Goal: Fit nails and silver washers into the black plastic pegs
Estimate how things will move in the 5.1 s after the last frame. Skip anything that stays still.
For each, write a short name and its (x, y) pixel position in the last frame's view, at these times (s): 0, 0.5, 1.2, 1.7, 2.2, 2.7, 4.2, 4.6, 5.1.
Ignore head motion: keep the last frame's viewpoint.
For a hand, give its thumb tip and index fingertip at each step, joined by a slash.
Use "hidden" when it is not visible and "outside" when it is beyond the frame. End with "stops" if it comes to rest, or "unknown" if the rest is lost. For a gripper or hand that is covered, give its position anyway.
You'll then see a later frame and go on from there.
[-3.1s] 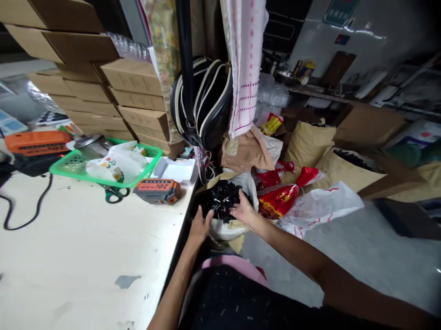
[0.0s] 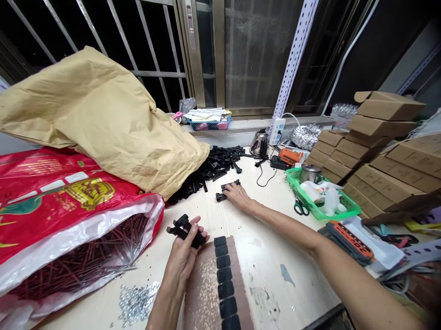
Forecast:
handful of black plastic pegs: (187, 231) (188, 233) (112, 302) outside outside outside outside outside outside
left hand: (201, 225)/(199, 218) (203, 226)/(201, 220) (138, 280)/(138, 275) outside/(78, 327) outside outside/(89, 322) outside outside outside/(94, 327)
right hand: (229, 194)/(226, 196) (225, 204)/(224, 206) (139, 308)/(136, 304) (125, 245)/(134, 238) (125, 242)/(133, 238) (85, 272)/(86, 250) (110, 252)/(110, 254) (96, 268)/(97, 269) outside/(5, 312)

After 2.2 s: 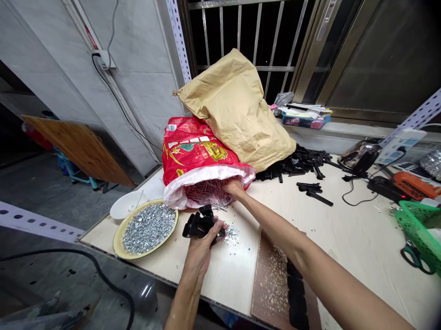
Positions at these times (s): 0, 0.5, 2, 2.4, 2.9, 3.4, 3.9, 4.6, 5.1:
handful of black plastic pegs: (203, 225) (209, 225) (187, 233) (192, 228) (209, 227) (192, 238) (195, 228) (208, 224) (203, 228)
left hand: (221, 224)/(216, 220) (225, 227)/(218, 217) (202, 228)/(198, 223) (205, 223)/(203, 220) (219, 225)/(215, 222) (206, 230)/(200, 228) (206, 225)/(204, 222) (219, 224)/(216, 219) (210, 227)/(207, 227)
right hand: (224, 187)/(226, 187) (238, 187)/(236, 176) (217, 188)/(215, 189) (217, 192)/(215, 193) (212, 200)/(210, 186) (218, 188)/(217, 190) (216, 195)/(209, 187) (205, 215)/(201, 208) (216, 195)/(214, 192)

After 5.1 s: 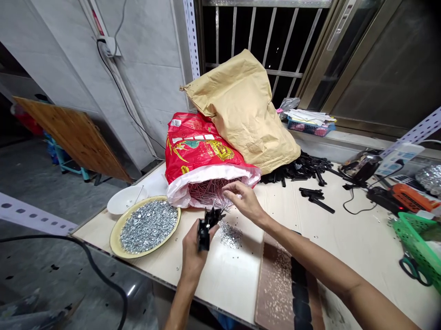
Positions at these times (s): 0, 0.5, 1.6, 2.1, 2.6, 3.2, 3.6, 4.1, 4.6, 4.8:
handful of black plastic pegs: (208, 227) (203, 224) (213, 221) (228, 213) (237, 211) (250, 208) (257, 204) (266, 194) (256, 189) (253, 193)
long thin nail: hidden hidden (247, 205) (249, 182) (242, 193) hidden hidden hidden hidden hidden
left hand: (217, 227)/(213, 226) (213, 224)/(210, 217) (229, 221)/(223, 218) (243, 219)/(236, 220) unknown
right hand: (225, 194)/(222, 192) (213, 182)/(209, 183) (261, 205)/(257, 203) (245, 194)/(247, 169) (240, 199)/(239, 202) (254, 200)/(247, 212) (265, 203)/(259, 195) (272, 190)/(263, 183) (291, 207)/(282, 179) (306, 202)/(296, 180)

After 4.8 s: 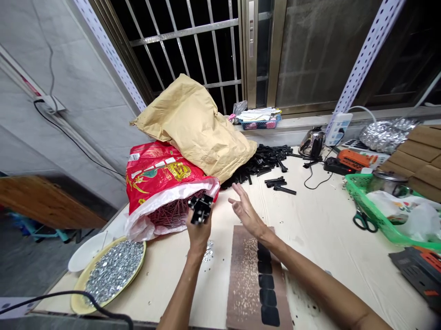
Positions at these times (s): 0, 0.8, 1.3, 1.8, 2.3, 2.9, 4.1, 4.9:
handful of black plastic pegs: (201, 209) (221, 203) (240, 198) (243, 196) (243, 195) (245, 193) (254, 204) (254, 204)
left hand: (214, 207)/(207, 203) (218, 196)/(223, 193) (220, 198)/(215, 193) (213, 201)/(212, 209) (214, 200)/(218, 214) (244, 199)/(246, 185) (260, 236)/(270, 217) (194, 214)/(195, 216)
right hand: (235, 205)/(234, 185) (222, 208)/(217, 198) (232, 200)/(233, 199) (234, 201)/(235, 202) (234, 200)/(235, 201) (253, 208)/(249, 197) unknown

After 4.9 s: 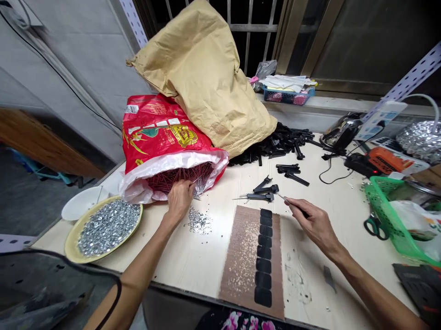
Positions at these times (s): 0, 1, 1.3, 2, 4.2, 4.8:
black peg with nail: (296, 207) (263, 206) stops
single black plastic peg: (297, 179) (291, 180) (290, 181) (238, 189) (181, 206) (171, 209)
left hand: (193, 187)/(194, 189) (229, 195)/(227, 197) (191, 186)/(192, 188) (195, 193)/(195, 198) (193, 191)/(189, 208) (190, 197)/(183, 216)
right hand: (289, 208)/(282, 199) (282, 174)/(280, 178) (288, 182)/(288, 184) (241, 193)/(237, 187) (236, 213)/(230, 208) (230, 215)/(223, 213)

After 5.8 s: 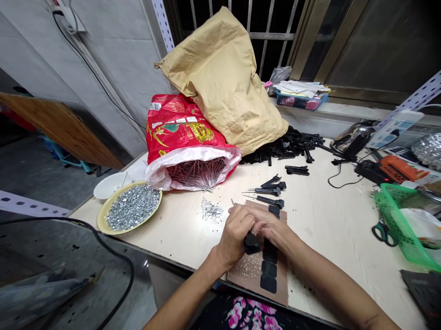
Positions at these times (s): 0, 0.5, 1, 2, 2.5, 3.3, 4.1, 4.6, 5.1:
single black plastic peg: (252, 242) (286, 212) stops
long thin nail: (234, 204) (242, 191) (226, 207) (252, 205) (252, 206) hidden hidden hidden hidden
left hand: (263, 226)/(261, 235) (198, 214)/(201, 212) (216, 206)/(216, 207) (247, 203)/(243, 199) (249, 205)/(246, 201) (263, 215)/(257, 206) (260, 217)/(257, 211) stops
right hand: (235, 202)/(238, 213) (246, 195)/(244, 193) (235, 212)/(228, 207) (257, 207)/(255, 207) (257, 209)/(256, 206) (292, 214)/(288, 212) (292, 239)/(290, 244) (289, 244)/(285, 254) (290, 242)/(286, 242)

